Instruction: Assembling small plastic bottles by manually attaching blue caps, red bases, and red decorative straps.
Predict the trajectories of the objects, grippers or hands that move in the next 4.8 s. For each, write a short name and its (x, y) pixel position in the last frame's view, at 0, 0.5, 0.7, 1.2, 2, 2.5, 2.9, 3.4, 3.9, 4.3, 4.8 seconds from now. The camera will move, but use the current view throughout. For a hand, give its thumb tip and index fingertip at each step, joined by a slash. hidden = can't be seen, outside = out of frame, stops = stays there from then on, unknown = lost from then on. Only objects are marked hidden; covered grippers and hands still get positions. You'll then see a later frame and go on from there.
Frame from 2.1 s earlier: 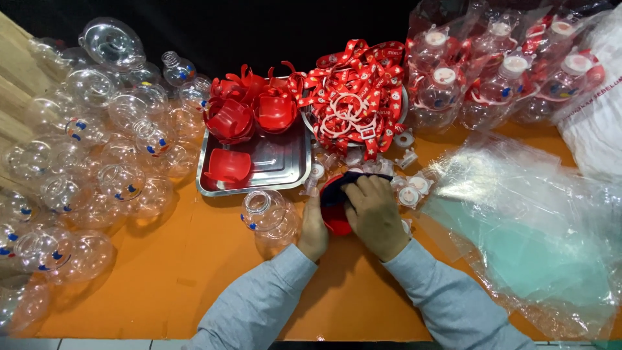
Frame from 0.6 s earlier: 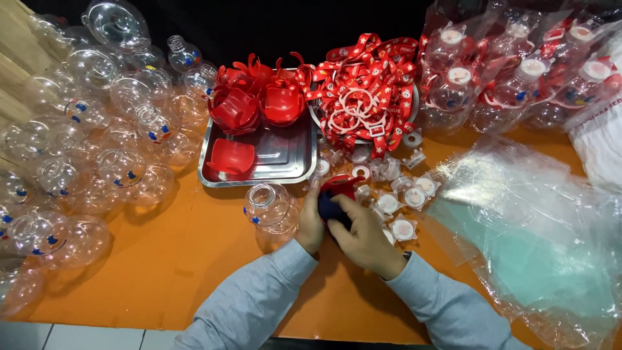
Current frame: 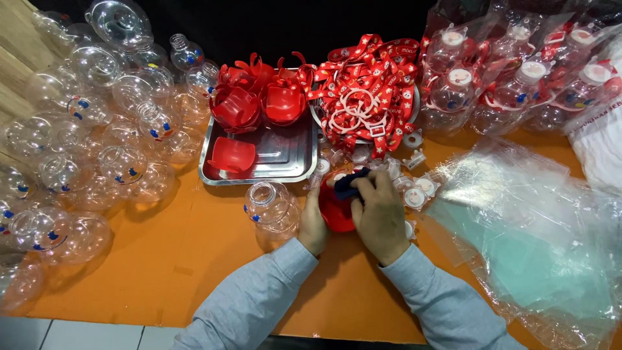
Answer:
dark blue cloth: (350, 185) (356, 177) (356, 182) (348, 190) (343, 196) (344, 195) (353, 190) (357, 184) (337, 200) (336, 195) (342, 204)
left hand: (325, 179)/(337, 174) (329, 179)/(347, 177) (326, 184)/(347, 182) (318, 187)/(340, 186) (321, 187)/(342, 185) (311, 189)/(330, 190) (319, 186)/(344, 184) (317, 182)/(346, 173) (316, 185)/(339, 178) (311, 177)/(336, 171) (323, 194)/(344, 180)
right hand: (357, 198)/(354, 187) (364, 189)/(361, 183) (366, 199)/(362, 188) (353, 212)/(345, 203) (358, 214)/(348, 201) (355, 211)/(347, 200) (348, 188)/(339, 180) (355, 198)/(357, 190) (346, 196)/(334, 191) (346, 196)/(351, 195) (338, 198)/(335, 196)

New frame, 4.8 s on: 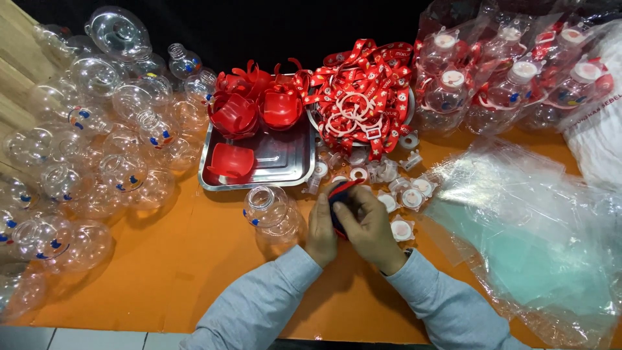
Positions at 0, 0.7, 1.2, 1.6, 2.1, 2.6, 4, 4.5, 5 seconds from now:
dark blue cloth: (339, 206) (361, 174) (327, 216) (325, 220) (330, 212) (334, 206) (335, 201) (333, 203) (332, 208)
left hand: (321, 196)/(341, 183) (325, 183)/(348, 182) (318, 187)/(342, 174) (318, 185)/(344, 176) (319, 185)/(339, 182) (319, 187)/(345, 188) (313, 191)/(330, 195) (318, 187)/(337, 190) (317, 190)/(336, 192)
right hand: (335, 200)/(332, 198) (355, 186)/(353, 182) (326, 227)/(319, 225) (328, 232)/(322, 233) (329, 224)/(322, 215) (328, 212)/(324, 206) (343, 213)/(337, 205) (334, 213)/(327, 208) (329, 214)/(322, 205)

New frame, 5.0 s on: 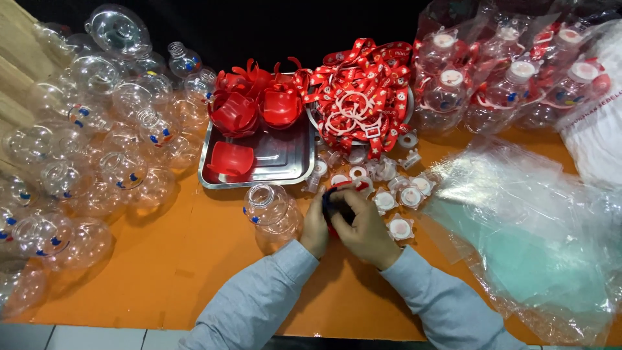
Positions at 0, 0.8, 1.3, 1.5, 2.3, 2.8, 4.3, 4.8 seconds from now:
dark blue cloth: (335, 205) (335, 221) (334, 198) (340, 197) (333, 203) (329, 198) (329, 201) (340, 181)
left hand: (320, 187)/(338, 190) (333, 174)/(353, 181) (317, 186)/(332, 186) (325, 184)/(343, 181) (321, 183)/(335, 183) (316, 179)/(329, 178) (320, 182)/(332, 186) (317, 178)/(328, 176)
right hand: (332, 211)/(325, 202) (332, 227)/(324, 222) (331, 200)/(327, 198) (336, 190)/(341, 191) (328, 205)/(327, 198) (336, 214)/(328, 205) (327, 189)/(330, 189) (338, 193)/(333, 189)

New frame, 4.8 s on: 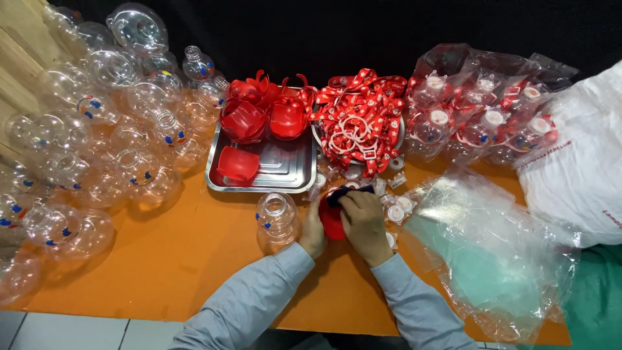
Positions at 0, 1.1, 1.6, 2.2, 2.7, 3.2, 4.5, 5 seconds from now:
red plastic bottle base: (335, 215) (340, 211) (341, 208) (361, 205) (361, 211) (358, 215) (369, 224) (355, 203)
dark blue cloth: (345, 195) (335, 226) (351, 230) (395, 216) (382, 193) (375, 196) (377, 197) (350, 211)
left hand: (323, 191)/(331, 189) (326, 192)/(334, 200) (331, 191)/(352, 192) (346, 199)/(357, 198) (346, 197)/(358, 205) (363, 214)/(359, 220) (368, 236)/(379, 229) (327, 206)/(330, 209)
right hand: (343, 206)/(339, 203) (332, 233)/(328, 227) (341, 238)/(340, 224) (378, 214)/(380, 215) (388, 208)/(378, 189) (379, 209)/(371, 189) (389, 195)/(368, 189) (340, 231)/(352, 200)

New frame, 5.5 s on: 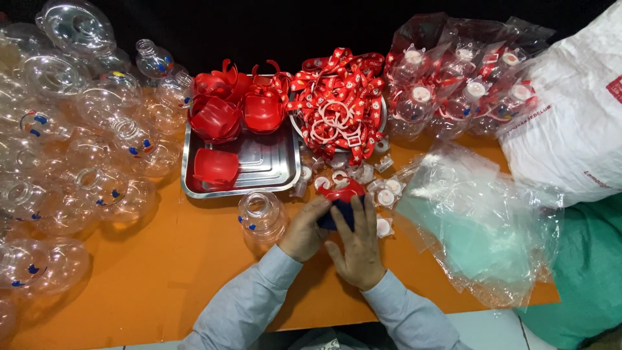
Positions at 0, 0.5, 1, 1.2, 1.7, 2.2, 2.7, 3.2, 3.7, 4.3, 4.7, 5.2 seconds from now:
red plastic bottle base: (342, 199) (342, 205) (349, 201) (349, 212) (344, 208) (343, 201) (343, 203) (345, 201) (343, 204) (349, 216) (353, 221) (339, 211)
dark blue cloth: (339, 214) (355, 186) (339, 224) (362, 193) (357, 207) (330, 214) (329, 221) (336, 216) (340, 204) (351, 204) (359, 190) (352, 201)
left hand: (330, 197)/(342, 193) (332, 205)/(340, 201) (329, 202)/(342, 195) (331, 202)/(343, 200) (326, 197)/(336, 199) (315, 196)/(323, 201) (310, 195)/(315, 205) (325, 199)/(331, 200) (341, 219)/(353, 219) (343, 216)/(357, 215) (336, 209)/(349, 203) (328, 199)/(337, 198)
right hand: (325, 241)/(331, 207) (361, 203)/(359, 175) (340, 238)/(337, 217) (372, 209)/(366, 184) (361, 223)/(354, 198) (329, 233)/(321, 210) (324, 243)/(322, 219) (324, 242)/(326, 211) (343, 219)/(334, 198) (351, 231)/(355, 199) (381, 191)/(360, 183) (348, 224)/(342, 206)

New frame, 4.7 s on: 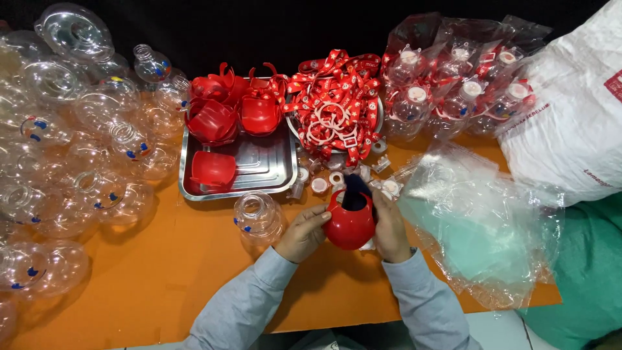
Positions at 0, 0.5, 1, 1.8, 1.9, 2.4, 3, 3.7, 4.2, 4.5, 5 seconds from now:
red plastic bottle base: (350, 223) (336, 212) (333, 210) (338, 211) (336, 204) (337, 201) (340, 205) (337, 200) (346, 216) (344, 212) (339, 212)
dark blue cloth: (356, 192) (348, 202) (332, 212) (346, 195) (333, 204) (337, 202) (339, 195) (333, 207) (353, 186) (359, 187) (345, 193)
left hand: (332, 210)/(345, 205) (324, 201)/(333, 199) (323, 201)/(334, 198) (312, 199)/(332, 204) (312, 198)/(328, 201) (328, 224)/(336, 215) (339, 216)/(347, 214) (319, 207)/(333, 192) (330, 213)/(346, 203) (332, 210)/(344, 202) (337, 214)/(348, 209)
right hand: (377, 192)/(356, 184) (344, 226)/(338, 207) (317, 236)/(323, 203) (349, 206)/(344, 178) (326, 218)/(327, 191) (333, 221)/(322, 196) (335, 204)/(327, 184) (328, 224)/(329, 195) (370, 185)/(349, 175) (361, 203)/(355, 179) (337, 207)/(332, 184)

